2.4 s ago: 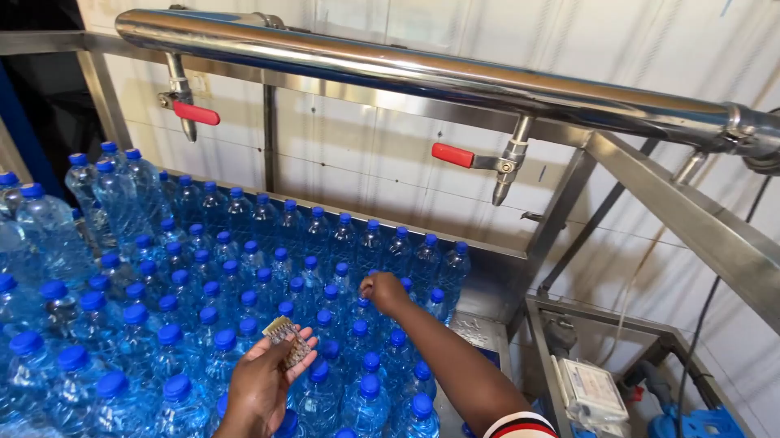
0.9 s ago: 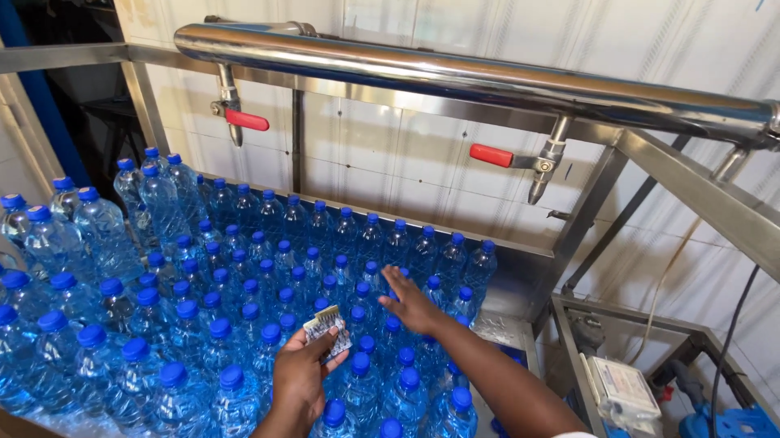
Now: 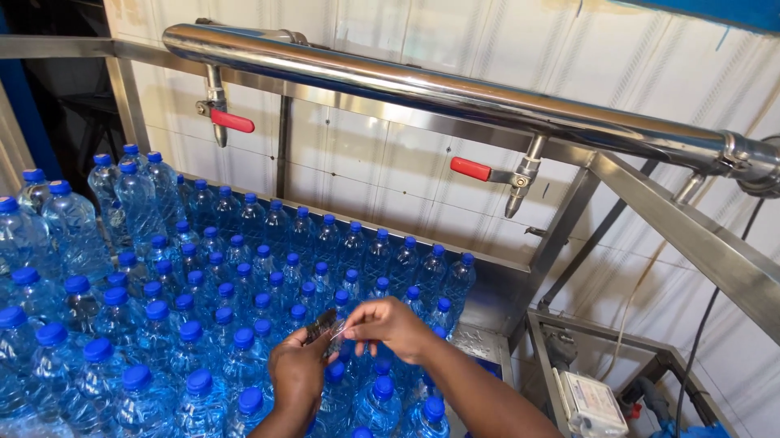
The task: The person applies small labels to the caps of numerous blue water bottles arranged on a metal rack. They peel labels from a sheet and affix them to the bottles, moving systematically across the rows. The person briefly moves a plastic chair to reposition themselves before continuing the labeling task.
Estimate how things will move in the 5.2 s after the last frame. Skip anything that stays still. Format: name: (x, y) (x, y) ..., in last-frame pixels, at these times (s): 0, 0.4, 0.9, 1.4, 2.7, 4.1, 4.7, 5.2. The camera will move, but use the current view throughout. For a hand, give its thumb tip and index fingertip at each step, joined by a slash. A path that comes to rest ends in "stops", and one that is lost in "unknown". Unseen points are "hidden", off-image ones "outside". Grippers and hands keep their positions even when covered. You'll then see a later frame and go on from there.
stack of clear printed labels: (324, 331) (313, 338) (311, 336) (324, 336) (306, 336) (348, 331) (368, 334) (384, 335)
left hand: (331, 328)/(334, 324) (315, 335)/(313, 325) (310, 333)/(310, 328) (335, 332)/(331, 323) (310, 331)/(291, 330) (357, 330)/(355, 324) (378, 330)/(375, 321) (397, 333)/(394, 325)
right hand: (344, 333)/(344, 332) (373, 331)/(367, 326) (360, 355)/(350, 322) (337, 324)/(340, 327) (344, 372)/(320, 348) (370, 361)/(373, 351) (401, 341)/(396, 323) (415, 328)/(414, 326)

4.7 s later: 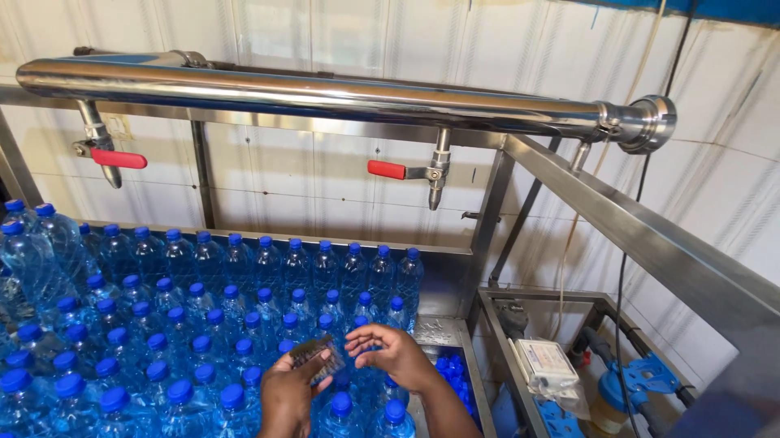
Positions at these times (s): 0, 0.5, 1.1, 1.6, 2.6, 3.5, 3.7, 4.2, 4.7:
stack of clear printed labels: (317, 356) (335, 353) (323, 355) (319, 356) (314, 356) (309, 358) (305, 354) (310, 346) (300, 356)
single clear label: hidden hidden hidden hidden (334, 351) (358, 311) hidden hidden hidden
single clear label: hidden hidden hidden hidden hidden hidden hidden (321, 333) (361, 289)
left hand: (327, 350)/(323, 342) (348, 348)/(344, 340) (328, 348)/(326, 342) (324, 350)/(323, 340) (326, 352)/(324, 344) (310, 351)/(314, 344) (305, 350)/(311, 341) (320, 340)/(320, 334) (308, 347)/(307, 341)
right hand: (351, 357)/(345, 338) (364, 340)/(362, 338) (361, 338)/(358, 340) (361, 344)/(359, 338) (339, 343)/(341, 344) (354, 316)/(351, 308) (350, 334)/(344, 313) (323, 333)/(323, 332) (360, 288)/(357, 284)

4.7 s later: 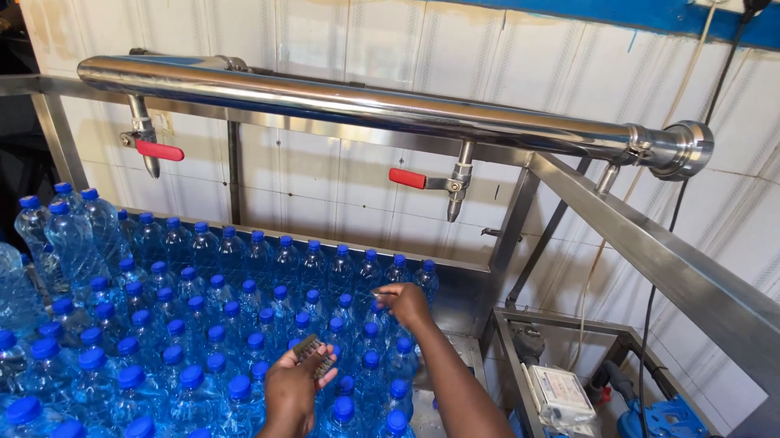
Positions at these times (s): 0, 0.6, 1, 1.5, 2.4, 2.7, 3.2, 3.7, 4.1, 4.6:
stack of clear printed labels: (313, 355) (317, 367) (323, 356) (333, 350) (328, 364) (334, 359) (360, 356) (352, 360) (346, 358) (372, 362)
single clear label: hidden hidden hidden hidden hidden hidden (382, 354) (419, 347) (399, 330) hidden
left hand: (321, 347)/(321, 341) (313, 362)/(321, 352) (326, 350)/(328, 342) (345, 347)/(345, 340) (336, 357)/(337, 354) (345, 351)/(344, 350) (373, 355)/(373, 349) (358, 351)/(357, 351) (346, 349)/(354, 347) (385, 362)/(386, 357)
right hand: (376, 295)/(373, 290) (375, 292)/(369, 288) (355, 310)/(352, 304) (360, 336)/(360, 337) (405, 296)/(399, 289) (394, 310)/(396, 287) (385, 350)/(389, 352) (418, 345)/(418, 339) (396, 327)/(393, 320) (383, 362)/(391, 360)

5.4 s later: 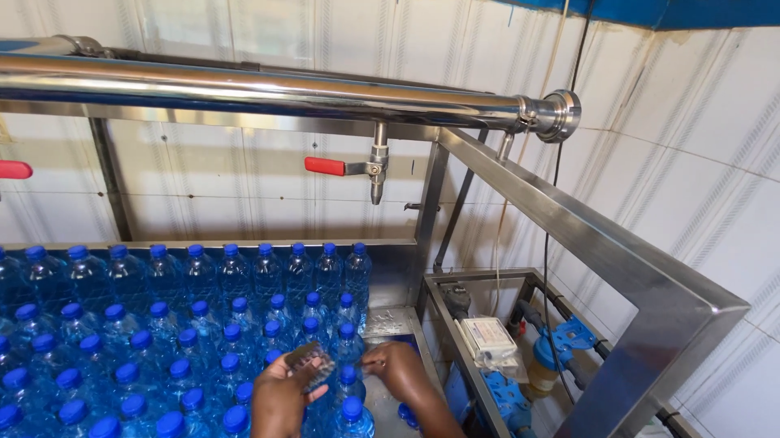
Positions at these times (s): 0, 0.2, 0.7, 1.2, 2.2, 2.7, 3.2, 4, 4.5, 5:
stack of clear printed labels: (310, 364) (308, 363) (323, 377) (323, 406) (297, 412) (334, 416) (317, 429) outside (270, 419) (240, 418)
single clear label: hidden hidden hidden hidden hidden hidden hidden outside (300, 420) hidden
left hand: (314, 360)/(314, 348) (312, 358)/(315, 351) (329, 370)/(331, 367) (334, 406)/(338, 396) (298, 406)/(304, 393) (348, 417)/(351, 417) (328, 431)/(333, 429) outside/(328, 435) (286, 416)/(291, 408) (250, 411)/(254, 406)
right hand: (359, 368)/(356, 363) (348, 371)/(347, 367) (364, 365)/(361, 349) (352, 404)/(351, 403) (353, 426)/(338, 394) (358, 416)/(360, 402) outside outside (319, 404)/(303, 406) (304, 389)/(302, 369)

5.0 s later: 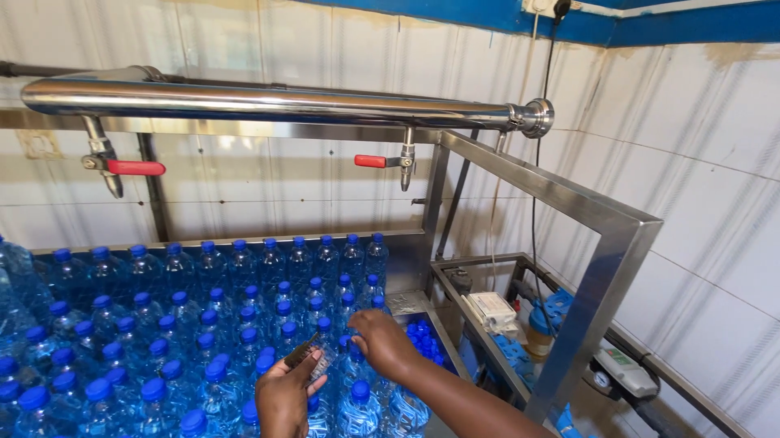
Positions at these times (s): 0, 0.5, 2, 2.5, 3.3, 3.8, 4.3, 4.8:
stack of clear printed labels: (307, 358) (296, 357) (295, 373) (316, 382) (292, 386) (303, 419) outside (257, 414)
left hand: (316, 351)/(316, 350) (312, 351)/(312, 347) (308, 365)/(312, 363) (332, 376)/(331, 378) (298, 379)/(305, 372) (314, 413)/(318, 406) outside/(302, 430) (258, 405)/(270, 399)
right hand: (351, 338)/(347, 324) (313, 355)/(319, 354) (311, 373)/(314, 367) (339, 388)/(341, 384) (367, 405)/(350, 368) (318, 402)/(320, 405) outside (306, 391)/(300, 372)

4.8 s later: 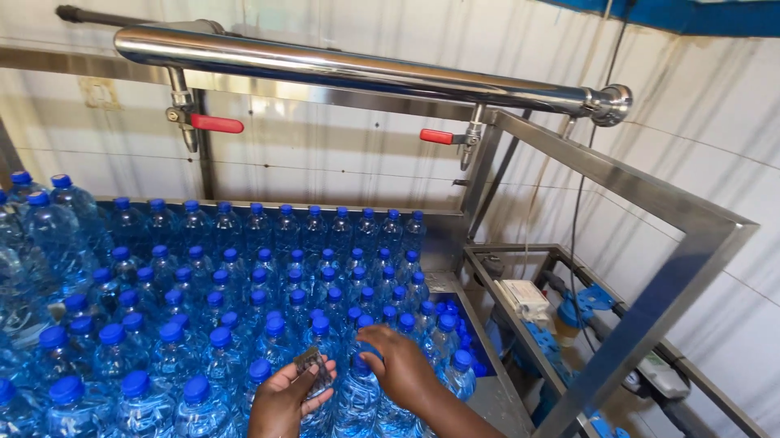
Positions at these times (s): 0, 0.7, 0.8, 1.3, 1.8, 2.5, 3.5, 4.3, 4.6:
stack of clear printed labels: (313, 371) (321, 358) (314, 353) (250, 333) (246, 332) (260, 326) (235, 324) (273, 369) (269, 380)
single clear label: hidden hidden hidden hidden hidden hidden hidden (283, 362) (298, 385)
left hand: (315, 363)/(323, 358) (331, 357)/(328, 355) (322, 352)/(321, 350) (252, 326)/(256, 325) (247, 327)/(258, 325) (266, 324)/(276, 321) (237, 320)/(246, 319) (277, 369)/(281, 369) (276, 382)/(285, 379)
right hand: (361, 355)/(354, 337) (340, 345)/(340, 341) (332, 338)/(336, 343) (334, 316)/(324, 310) (337, 324)/(341, 314) (272, 320)/(276, 321) (287, 319)/(289, 307) (290, 356)/(286, 354) (321, 387)/(307, 373)

